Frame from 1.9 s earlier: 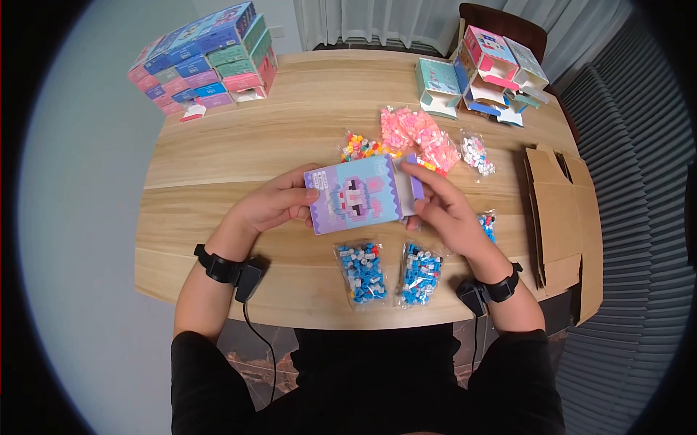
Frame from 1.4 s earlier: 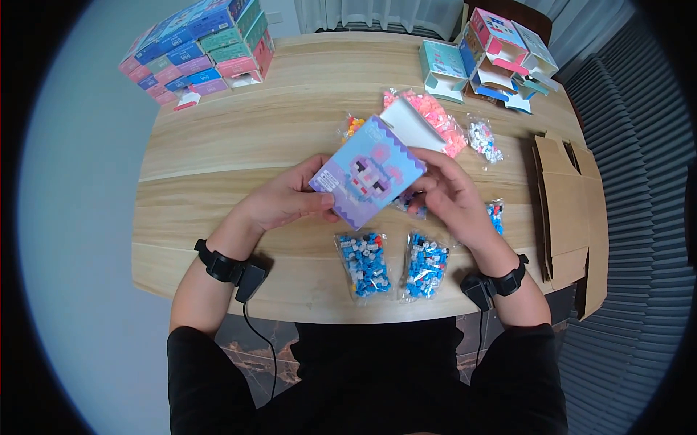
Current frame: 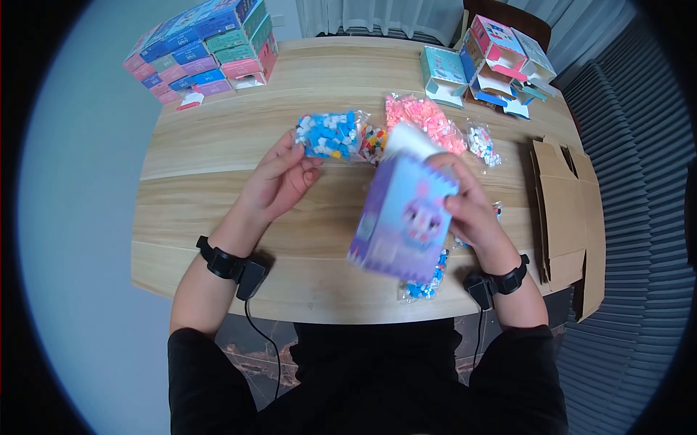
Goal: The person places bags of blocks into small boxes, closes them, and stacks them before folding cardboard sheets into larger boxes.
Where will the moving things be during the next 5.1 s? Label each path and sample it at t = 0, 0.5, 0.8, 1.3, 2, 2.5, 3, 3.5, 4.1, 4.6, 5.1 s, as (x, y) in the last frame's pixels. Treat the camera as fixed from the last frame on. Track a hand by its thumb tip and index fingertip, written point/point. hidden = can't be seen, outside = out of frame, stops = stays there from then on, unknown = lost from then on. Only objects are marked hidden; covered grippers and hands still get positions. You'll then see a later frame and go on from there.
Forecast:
purple bunny box: (405, 215) (379, 261) (379, 261) (381, 267) (378, 219) (369, 239) (369, 241) (368, 233) (368, 240) (367, 246) (365, 252)
bag of blue and white blocks: (330, 135) (356, 178) (351, 178) (355, 207) (378, 198) (365, 202) (364, 202) (362, 198) (361, 204) (354, 211) (353, 219)
left hand: (302, 148)/(313, 133) (324, 180)/(323, 159) (320, 176)/(320, 155) (331, 204)/(341, 187) (317, 191)/(348, 185) (334, 205)/(348, 215) (338, 207)/(347, 205) (317, 177)/(345, 170) (339, 202)/(350, 185) (340, 196)/(350, 183) (346, 213)/(359, 187)
right hand: (440, 197)/(432, 165) (400, 240)/(399, 202) (400, 238)/(401, 202) (397, 242)/(396, 206) (408, 221)/(414, 174) (397, 224)/(391, 195) (396, 226)/(388, 197) (398, 224)/(395, 193) (397, 229)/(399, 193) (396, 235)/(390, 201) (392, 239)/(386, 206)

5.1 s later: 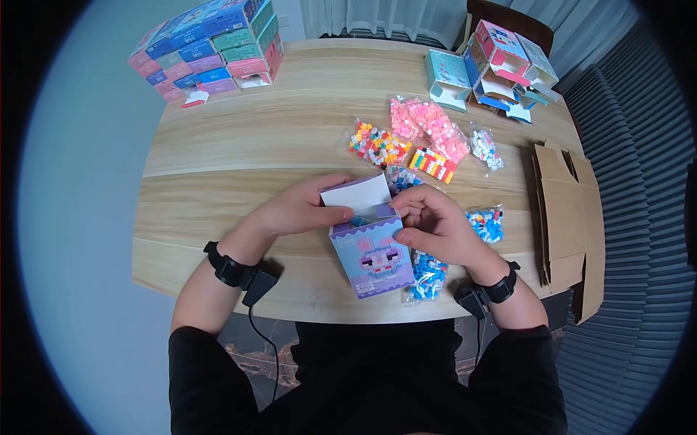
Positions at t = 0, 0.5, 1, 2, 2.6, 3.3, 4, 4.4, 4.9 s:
purple bunny box: (371, 252) (373, 235) (371, 237) (371, 211) (397, 158) (311, 64) (293, 60) stops
left hand: (352, 213)/(365, 188) (343, 195)/(364, 182) (345, 204)/(365, 192) (335, 168)/(357, 163) (290, 128)/(279, 154) (298, 132)/(283, 158) stops
right hand: (398, 239)/(392, 207) (404, 229)/(406, 192) (401, 227)/(400, 183) (399, 236)/(398, 166) (420, 188)/(428, 120) (321, 59)/(324, 56) (299, 57)/(306, 60) (312, 56)/(312, 61) (466, 124)/(454, 121)

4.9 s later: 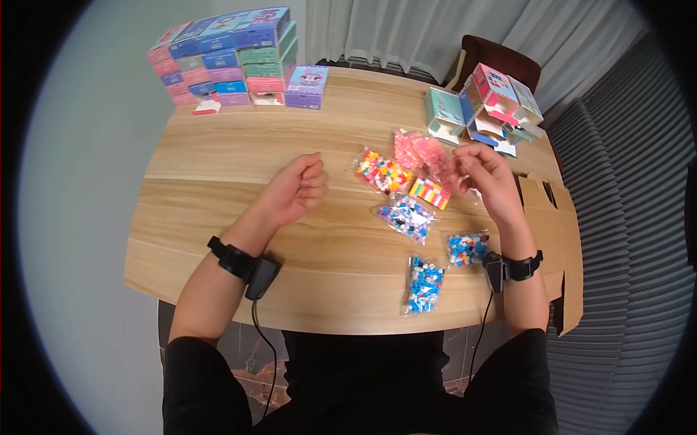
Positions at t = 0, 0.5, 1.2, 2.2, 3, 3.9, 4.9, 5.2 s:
teal box: (444, 112) (444, 112) (438, 101) (364, 220) (387, 241) (435, 194) stops
bag of purple blocks: (407, 217) (407, 217) (407, 217) (407, 217) (407, 217) (407, 217) (410, 232) (410, 232)
left hand: (318, 155)/(300, 176) (318, 154)/(302, 177) (318, 155)/(301, 177) (349, 202)/(363, 178) (364, 249)/(380, 199) (362, 224)/(376, 207) (369, 239)/(387, 229) (367, 247)/(389, 239)
right hand: (465, 158)/(454, 155) (454, 154)/(453, 144) (429, 127)/(432, 123) (422, 228)/(422, 217) (412, 240)/(413, 189) (471, 201)/(458, 159) (466, 198)/(459, 161) (463, 196)/(457, 159)

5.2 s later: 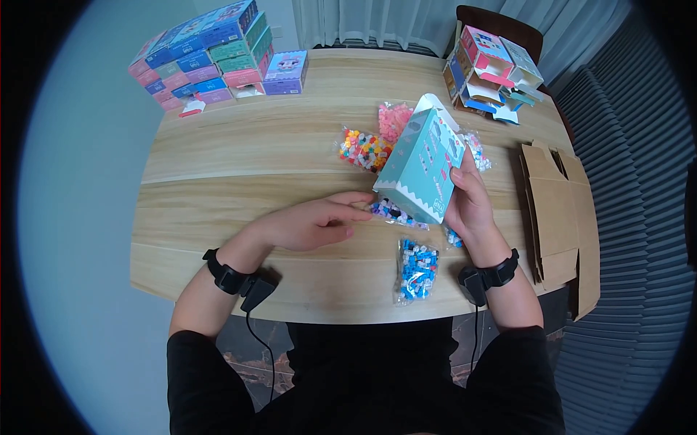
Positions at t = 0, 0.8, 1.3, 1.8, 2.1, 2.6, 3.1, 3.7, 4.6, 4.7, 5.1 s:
teal box: (421, 166) (423, 166) (423, 165) (411, 190) (395, 231) (387, 240) (390, 241) (385, 239) (380, 222) (377, 223) (375, 227)
bag of purple blocks: (396, 213) (401, 216) (398, 216) (348, 174) (321, 137) (348, 169) (352, 189) (357, 184) hidden hidden hidden
left hand: (350, 232)/(374, 222) (346, 240)/(374, 229) (347, 224)/(370, 210) (314, 157)/(319, 155) (285, 140)/(288, 139) (308, 159)/(303, 157) (319, 171)/(310, 167) (322, 173)/(313, 166) (328, 176)/(342, 166) (327, 180)/(341, 171) (338, 191)/(349, 182)
right hand: (450, 169)/(443, 128) (452, 169)/(444, 130) (456, 169)/(444, 130) (436, 191)/(427, 140) (413, 218)/(402, 163) (406, 227)/(393, 175) (406, 222)/(394, 172) (403, 222)/(391, 173) (403, 213)/(393, 175) (401, 215)/(392, 174) (397, 219)/(389, 171)

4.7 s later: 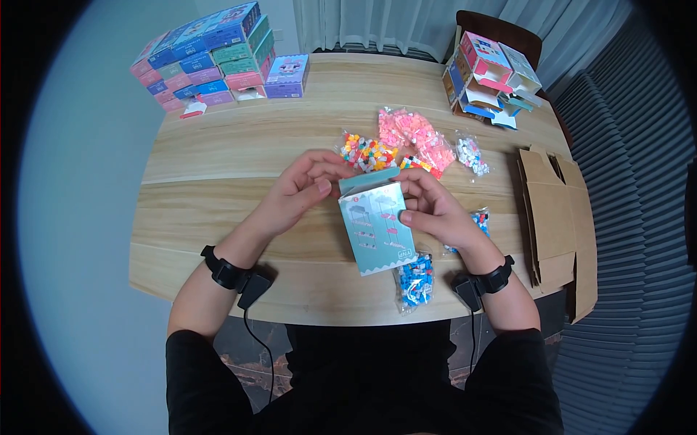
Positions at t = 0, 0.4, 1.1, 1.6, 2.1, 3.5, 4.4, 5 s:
teal box: (377, 226) (374, 230) (376, 233) (373, 232) (364, 199) (302, 59) (286, 60) (286, 60)
left hand: (328, 183)/(342, 174) (338, 194)/(349, 186) (339, 205)/(353, 197) (343, 211)/(356, 193) (328, 178)/(334, 169) (297, 144)/(285, 172) stops
right hand: (400, 218)/(392, 178) (396, 223)/(389, 175) (396, 224)/(386, 180) (395, 223)/(386, 183) (394, 225)/(385, 175) (304, 57)/(313, 59) (302, 62)/(309, 58) (456, 150)/(447, 140)

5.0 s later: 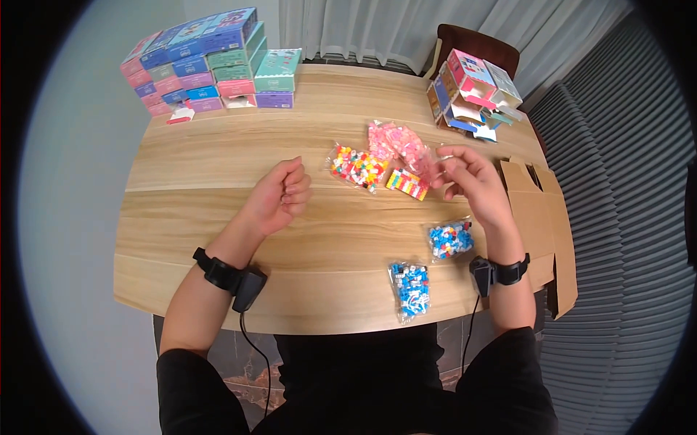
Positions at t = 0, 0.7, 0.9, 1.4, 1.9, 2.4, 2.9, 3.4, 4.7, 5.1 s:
multicolored striped block piece: (407, 184) (406, 188) (403, 198) (399, 201) (399, 201) (399, 201) (399, 201) (399, 201) (428, 153) (416, 188)
pink Hello Kitty box: (470, 74) (470, 74) (470, 74) (470, 74) (473, 86) (439, 197) (438, 188) (441, 183) (414, 216) (406, 222)
right hand: (447, 163)/(438, 153) (431, 189)/(430, 179) (442, 178)/(440, 165) (468, 106)/(475, 97) (496, 111)/(499, 115) (487, 161)/(478, 158) (449, 185)/(458, 159) (453, 179)/(466, 159) (418, 219)/(449, 173) (410, 227)/(435, 174)

